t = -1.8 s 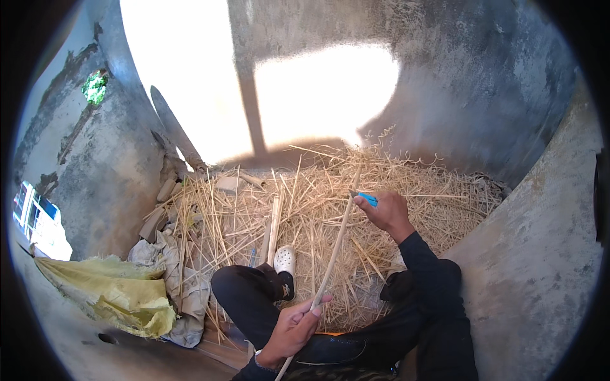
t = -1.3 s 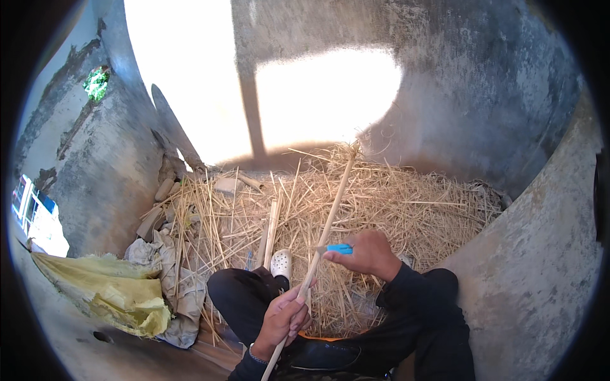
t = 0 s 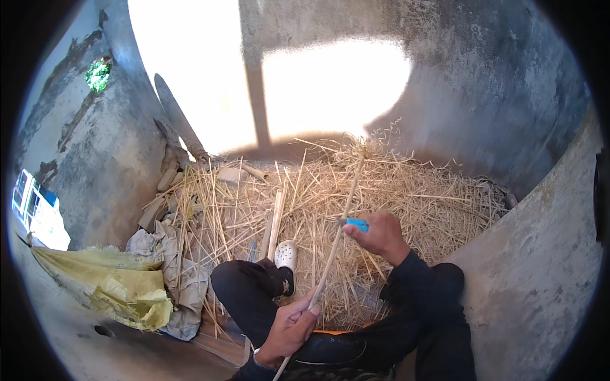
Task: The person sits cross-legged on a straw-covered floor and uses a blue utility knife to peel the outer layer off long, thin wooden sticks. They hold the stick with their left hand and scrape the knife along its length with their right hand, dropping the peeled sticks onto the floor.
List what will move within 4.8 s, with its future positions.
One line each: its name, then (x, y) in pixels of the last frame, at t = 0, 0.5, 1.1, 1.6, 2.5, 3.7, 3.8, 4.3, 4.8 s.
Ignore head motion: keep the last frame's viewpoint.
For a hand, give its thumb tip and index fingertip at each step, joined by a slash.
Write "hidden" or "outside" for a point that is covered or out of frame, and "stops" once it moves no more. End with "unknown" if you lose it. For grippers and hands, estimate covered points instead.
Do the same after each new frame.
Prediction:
long thin wooden stick: (330, 262) (327, 264) (330, 263) (346, 263) (328, 259) (340, 264) (342, 266) (318, 265) (322, 265)
blue utility knife: (358, 225) (360, 222) (360, 222) (401, 182) (354, 237) (376, 203) (384, 194) (348, 256) (354, 230)
left hand: (318, 309)/(322, 287) (316, 309)/(317, 285) (318, 311)/(320, 289) (325, 313)/(330, 292) (319, 291)/(327, 276) (324, 311)/(329, 290) (326, 314)/(331, 294) (302, 296)/(318, 284) (307, 299)/(322, 286)
right hand: (343, 229)/(366, 233) (343, 228)/(367, 233) (348, 221)/(370, 230) (384, 175)/(399, 197) (339, 241)/(365, 238) (362, 204)/(383, 219) (370, 191)/(390, 209) (332, 260)/(360, 256) (335, 242)/(359, 244)

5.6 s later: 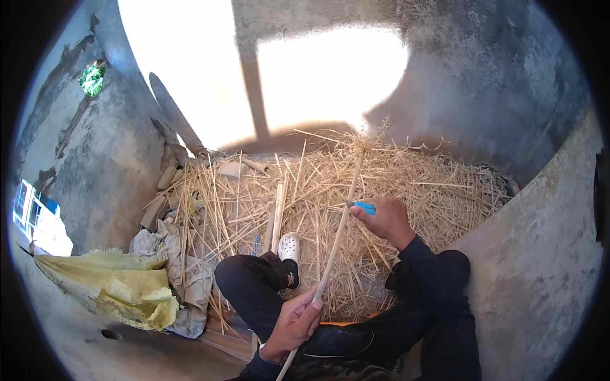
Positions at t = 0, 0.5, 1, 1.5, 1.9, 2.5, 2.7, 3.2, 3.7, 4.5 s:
long thin wooden stick: (332, 257) (332, 255) (344, 252) (328, 248) (329, 253) (330, 250) (337, 254) (339, 252) (332, 251) (337, 251)
blue utility knife: (365, 208) (365, 214) (392, 167) (357, 228) (358, 228) (355, 243) (374, 200) (393, 178) (363, 229) (364, 231)
left hand: (320, 300)/(329, 283) (320, 301)/(330, 283) (325, 302)/(336, 287) (313, 285)/(331, 274) (314, 289)/(331, 278) (315, 289)/(333, 278) (321, 300)/(336, 287) (319, 300)/(334, 288) (319, 293)/(330, 279) (324, 300)/(333, 281)
right hand: (349, 214)/(373, 220) (350, 216)/(372, 223) (380, 164)/(402, 186) (341, 239)/(367, 236) (339, 243)/(368, 238) (342, 244)/(369, 239) (358, 206)/(382, 213) (378, 179)/(398, 198) (344, 241)/(368, 239) (347, 240)/(370, 240)

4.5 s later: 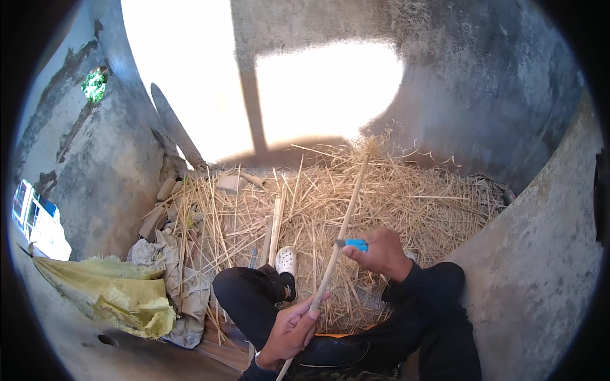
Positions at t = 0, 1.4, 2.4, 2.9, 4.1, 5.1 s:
blue utility knife: (357, 245) (395, 190) (367, 214) (358, 235) (367, 220) (353, 249)
left hand: (318, 312)/(327, 293) (316, 308)/(332, 297) (310, 301)/(328, 299) stops
right hand: (340, 254)/(364, 254) (377, 186)/(394, 208) (347, 228)/(373, 232) (342, 244)/(367, 246) (350, 228)/(376, 229) (337, 257)/(366, 251)

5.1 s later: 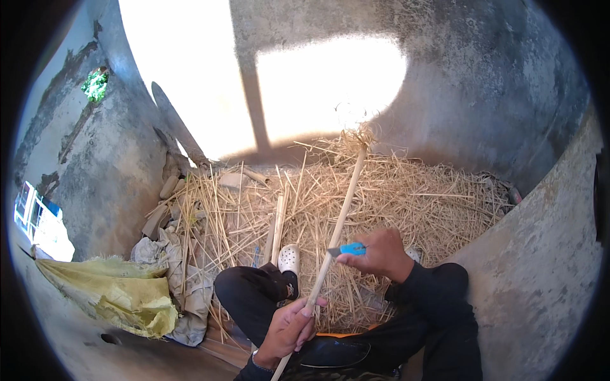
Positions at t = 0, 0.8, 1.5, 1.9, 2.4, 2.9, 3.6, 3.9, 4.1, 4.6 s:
long thin wooden stick: (326, 263) (341, 270) (283, 228) (238, 169) (264, 193) (349, 219) (367, 230) (383, 238) (390, 237) (335, 213)
blue utility knife: (354, 250) (383, 198) (375, 216) (377, 218) (378, 221) (413, 198) (435, 178) (434, 175) (432, 175) (339, 268)
left hand: (308, 307)/(324, 303) (316, 325)/(331, 320) (284, 236)/(295, 225) (237, 163)/(244, 152) (256, 187)/(254, 187) (341, 245)/(341, 243) (278, 308)/(271, 312) (313, 331)/(313, 336) (333, 324)/(343, 329) (317, 298)/(318, 284)
right hand: (337, 259)/(367, 251) (369, 200)/(390, 211) (361, 214)/(379, 227) (364, 220)/(374, 226) (361, 224)/(370, 224) (408, 183)/(395, 199) (433, 159)/(422, 176) (433, 156)/(422, 170) (429, 158)/(416, 169) (326, 279)/(355, 264)

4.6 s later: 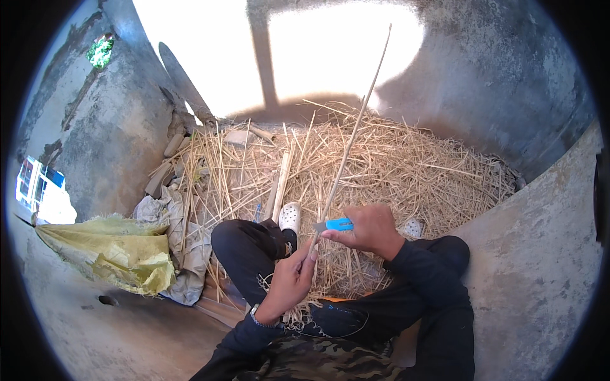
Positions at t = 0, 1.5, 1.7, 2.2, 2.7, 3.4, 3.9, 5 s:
long thin wooden stick: (341, 167) (340, 176) (337, 192) (330, 175) (339, 180) (323, 165) (343, 170) (307, 164)
blue utility knife: (340, 225) (358, 192) (360, 187) (340, 226) (351, 201) (371, 170) (343, 216) (361, 173)
left hand: (315, 254)/(317, 241) (305, 273)/(309, 258) (306, 281)/(310, 267) (306, 264)/(318, 256) (311, 269)/(317, 262) (297, 251)/(314, 253) (315, 257)/(323, 258) (289, 254)/(303, 265)
right hand: (326, 235)/(357, 224) (342, 202)/(370, 202) (349, 192)/(374, 197) (327, 230)/(356, 223) (337, 206)/(364, 203) (360, 168)/(380, 182) (332, 216)/(361, 209) (350, 175)/(372, 185)

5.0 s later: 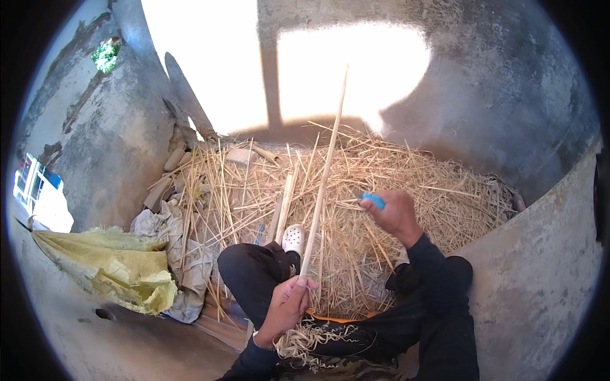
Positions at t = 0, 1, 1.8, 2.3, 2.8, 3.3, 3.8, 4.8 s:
long thin wooden stick: (322, 190) (347, 199) (353, 195) (354, 191) (353, 198) (354, 192) (355, 195) (384, 196)
blue utility knife: (374, 200) (360, 227) (407, 179) (359, 241) (364, 224) (344, 257) (367, 219) (401, 189)
left hand: (304, 279)/(316, 290) (319, 276)/(320, 294) (316, 296)/(324, 314) (328, 285)/(334, 301) (328, 290)/(328, 302) (324, 285)/(322, 296) (328, 289)/(327, 296) (322, 305)/(323, 311)
right hand: (364, 202)/(383, 211) (342, 241)/(364, 235) (398, 175)/(407, 192) (346, 250)/(373, 241) (345, 241)/(370, 236) (335, 259)/(362, 248) (350, 233)/(377, 231) (383, 187)/(385, 202)

